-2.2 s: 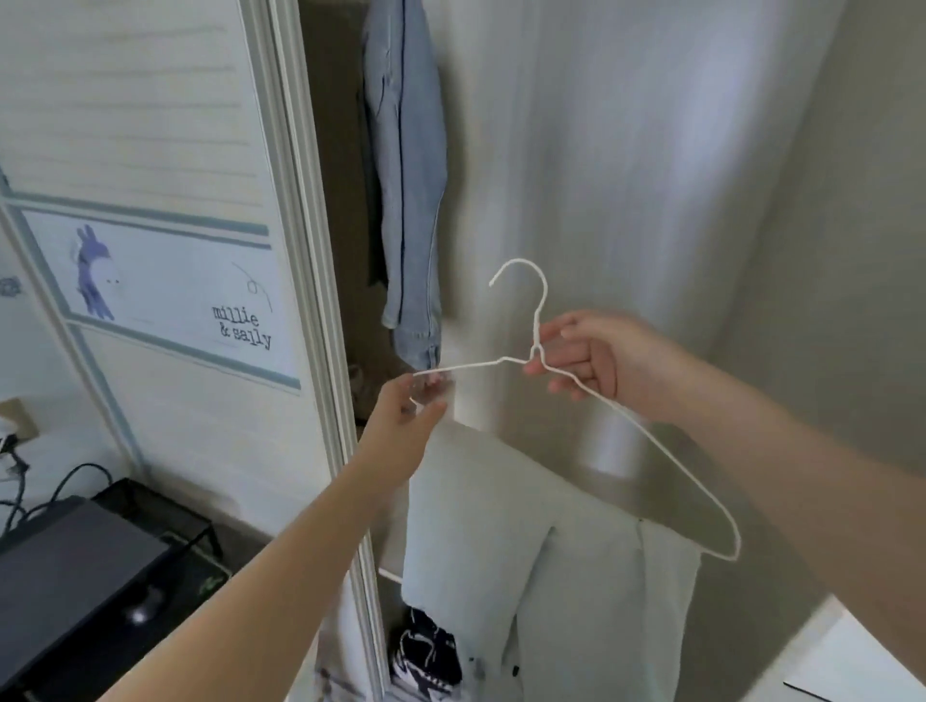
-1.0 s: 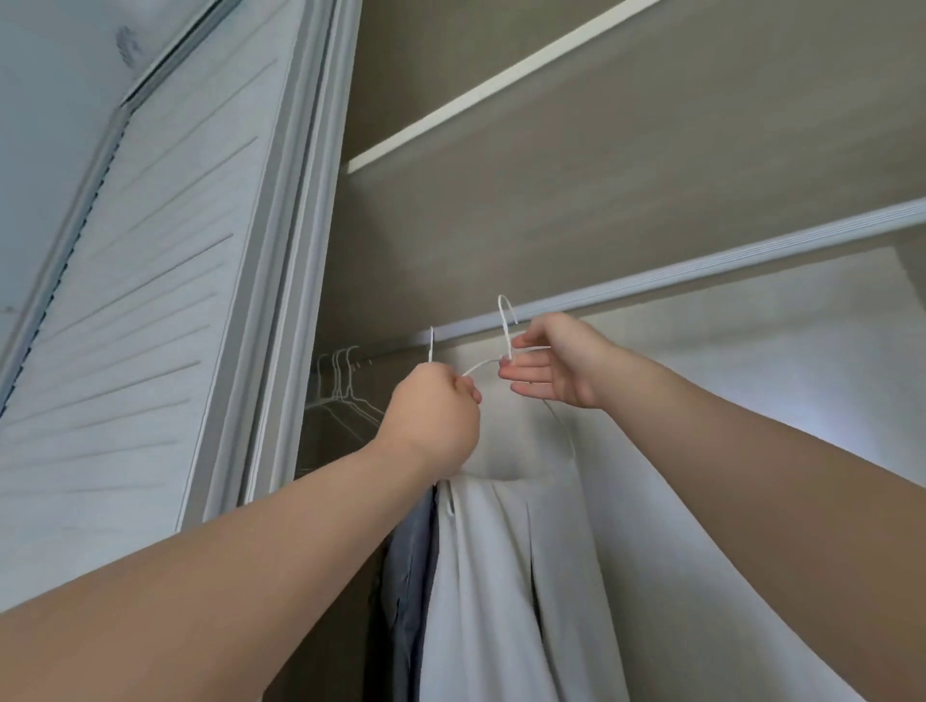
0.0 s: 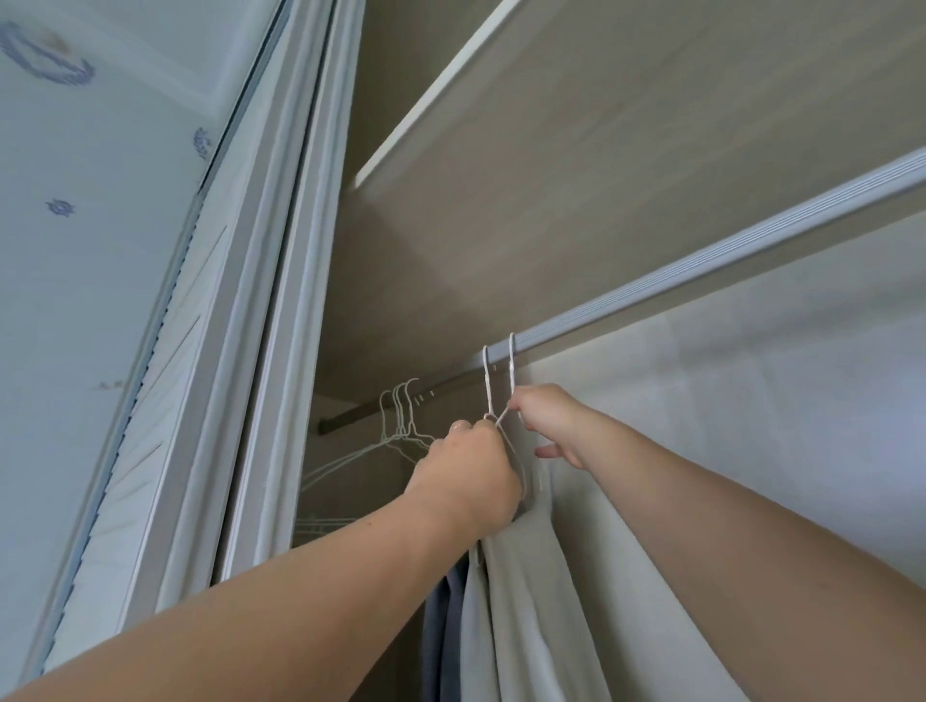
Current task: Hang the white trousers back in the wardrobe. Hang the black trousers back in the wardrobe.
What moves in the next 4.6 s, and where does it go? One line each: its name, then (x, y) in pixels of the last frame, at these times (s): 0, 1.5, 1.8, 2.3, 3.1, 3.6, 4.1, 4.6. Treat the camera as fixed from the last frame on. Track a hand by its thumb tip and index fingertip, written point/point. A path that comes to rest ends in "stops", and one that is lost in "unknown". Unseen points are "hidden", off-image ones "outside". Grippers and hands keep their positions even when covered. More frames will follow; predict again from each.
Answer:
white trousers on a wire hanger: (528, 608) outside stops

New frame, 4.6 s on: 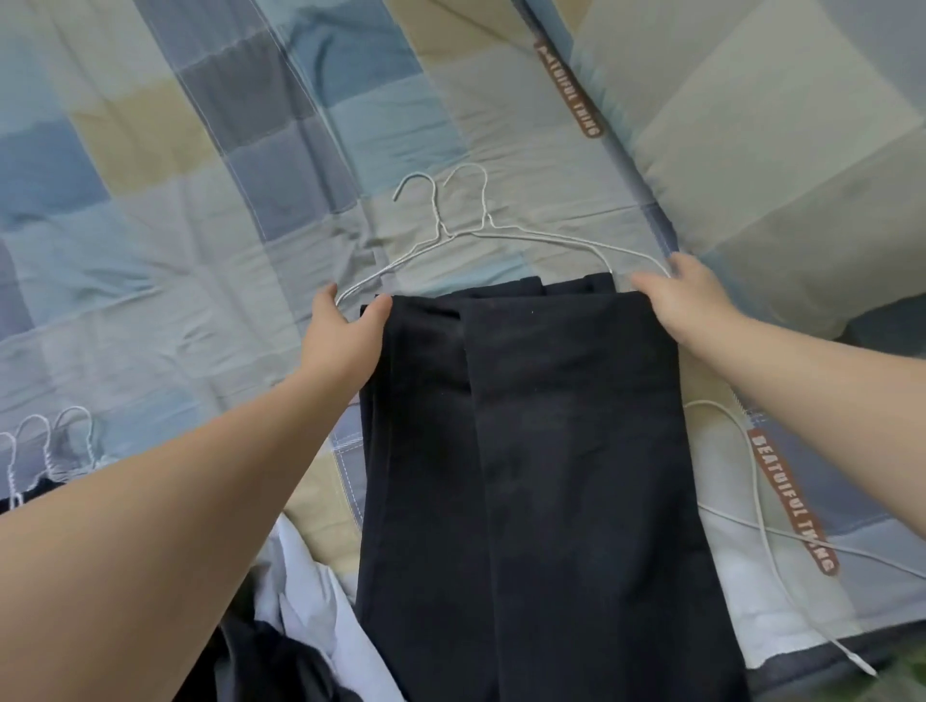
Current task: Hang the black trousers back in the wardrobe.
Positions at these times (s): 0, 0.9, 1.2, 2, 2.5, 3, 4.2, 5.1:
black trousers on a wire hanger: (528, 485) outside hidden hidden hidden hidden hidden hidden
left hand: (382, 290)/(330, 281) outside unknown

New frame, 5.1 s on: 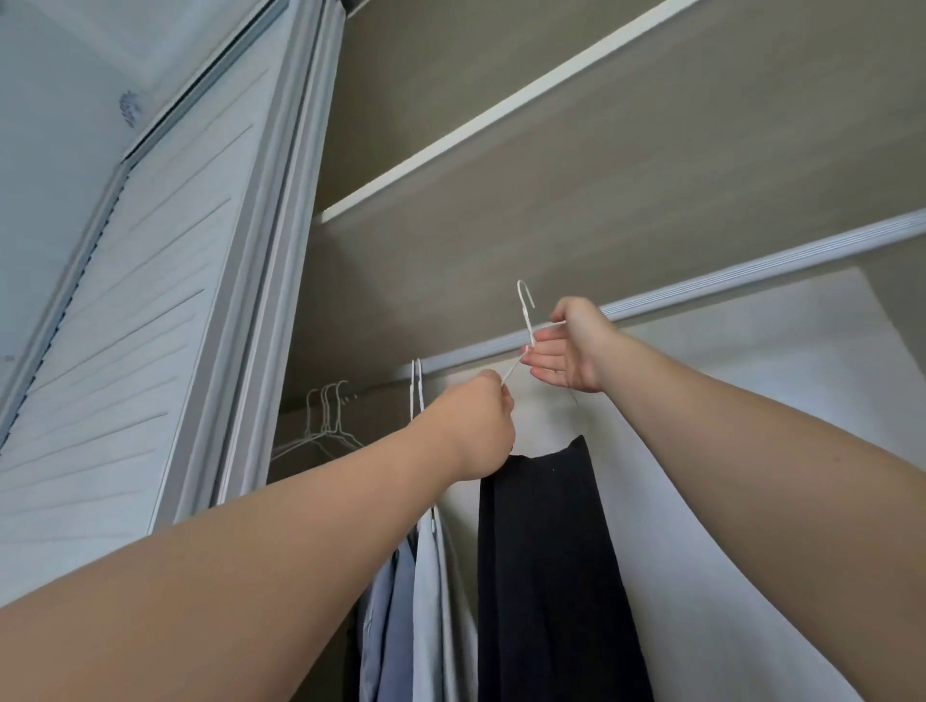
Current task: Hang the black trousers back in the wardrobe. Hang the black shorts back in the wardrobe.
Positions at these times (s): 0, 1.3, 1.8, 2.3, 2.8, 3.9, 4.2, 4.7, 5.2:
black trousers on a wire hanger: (553, 579) (426, 584) (419, 619) outside stops
left hand: (503, 405)/(504, 408) (414, 462)/(404, 453) (420, 482)/(400, 440) (200, 467)/(211, 330) unknown
right hand: (549, 320)/(529, 339) (423, 396)/(403, 407) (423, 399)/(410, 404) (277, 424)/(329, 351) unknown

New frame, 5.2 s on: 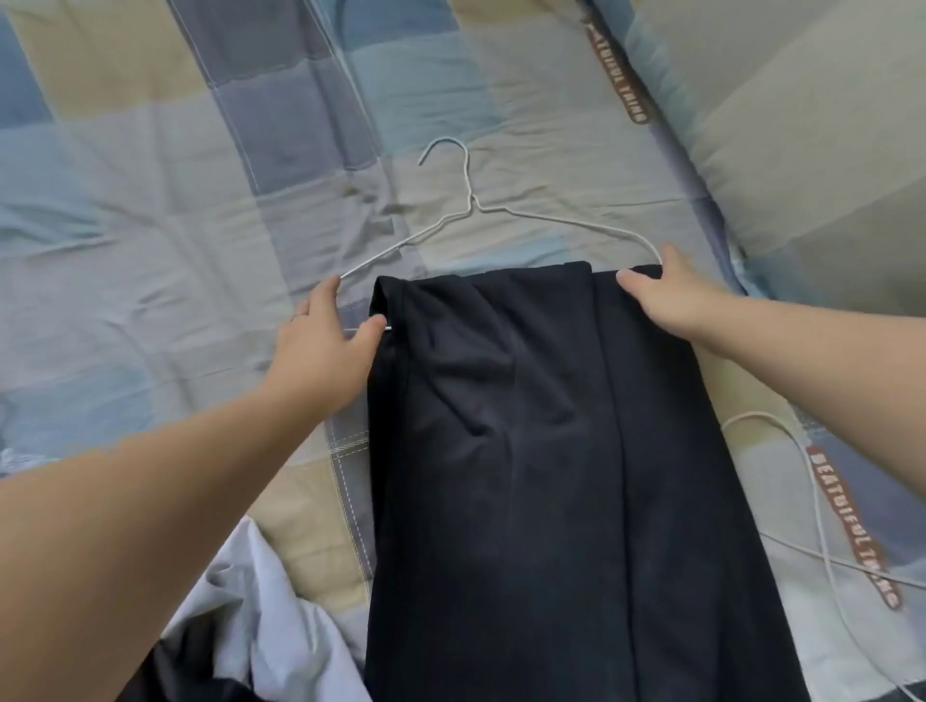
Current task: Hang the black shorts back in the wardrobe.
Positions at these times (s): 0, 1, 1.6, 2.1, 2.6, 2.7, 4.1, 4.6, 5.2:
black trousers on a wire hanger: (557, 485) (607, 593) hidden hidden hidden hidden hidden hidden hidden
left hand: (375, 315)/(333, 274) (256, 149)/(278, 203) unknown
right hand: (622, 271)/(656, 253) outside unknown

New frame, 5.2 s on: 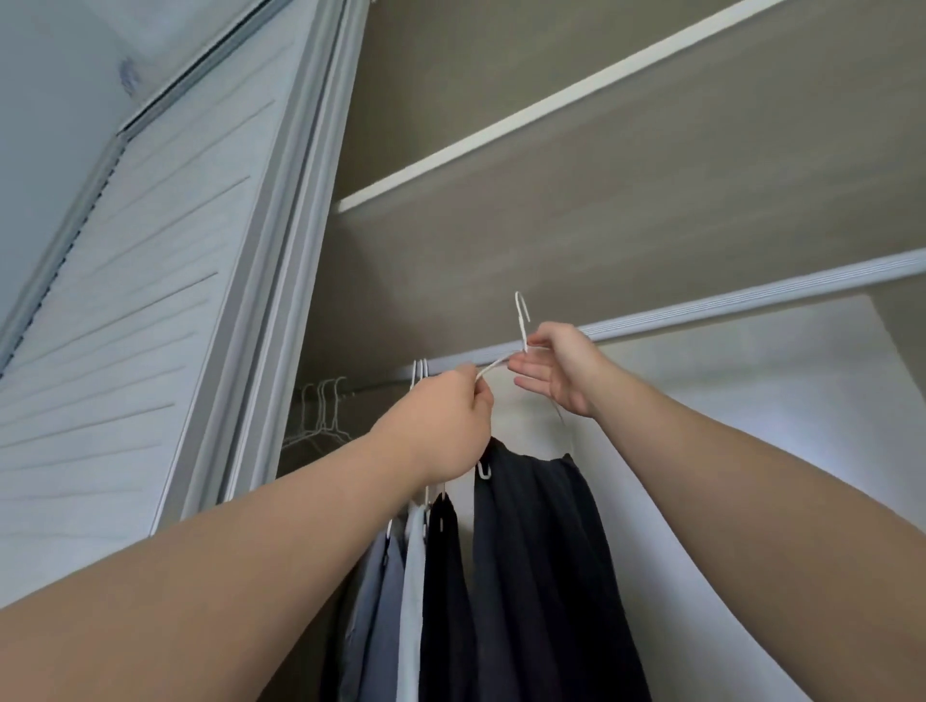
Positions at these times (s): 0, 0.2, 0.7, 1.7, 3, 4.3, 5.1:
black trousers on a wire hanger: (550, 579) (541, 573) (454, 592) (431, 632) hidden hidden hidden
left hand: (484, 384)/(483, 406) (483, 417)/(476, 428) (459, 464)/(448, 431) (371, 454)/(372, 408) unknown
right hand: (529, 341)/(521, 344) (523, 364)/(517, 366) (454, 401)/(454, 404) (417, 419)/(429, 386) unknown

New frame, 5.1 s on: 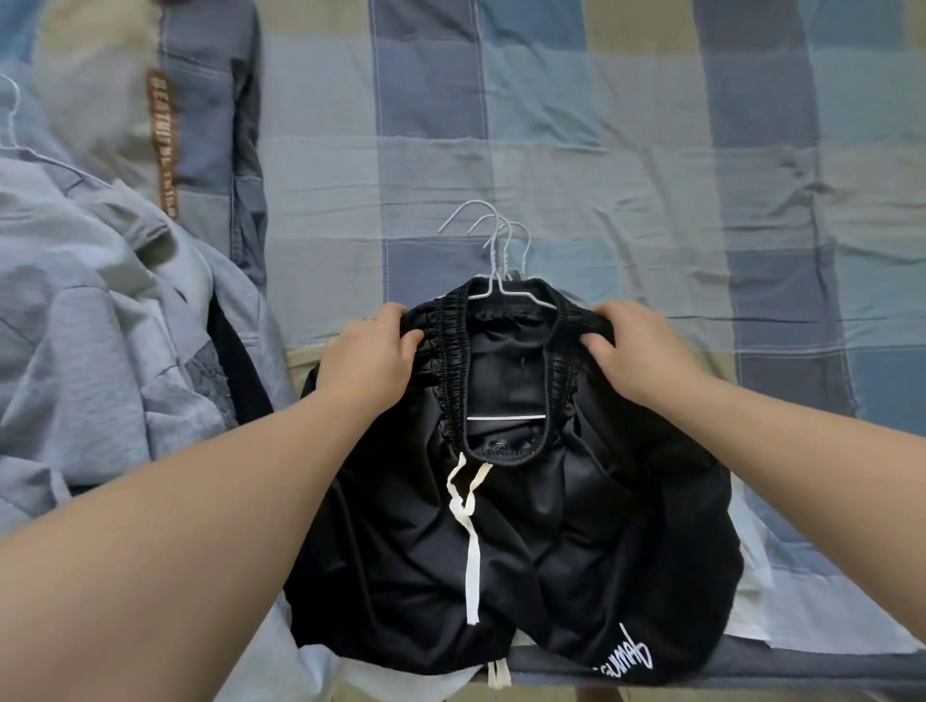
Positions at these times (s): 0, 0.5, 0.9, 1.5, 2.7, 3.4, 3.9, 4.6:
black drawstring shorts on a wire hanger: (514, 485) (558, 535) hidden hidden hidden hidden hidden hidden
left hand: (415, 325)/(400, 318) (417, 343)/(385, 369) unknown
right hand: (584, 331)/(591, 321) (809, 402)/(806, 391) unknown

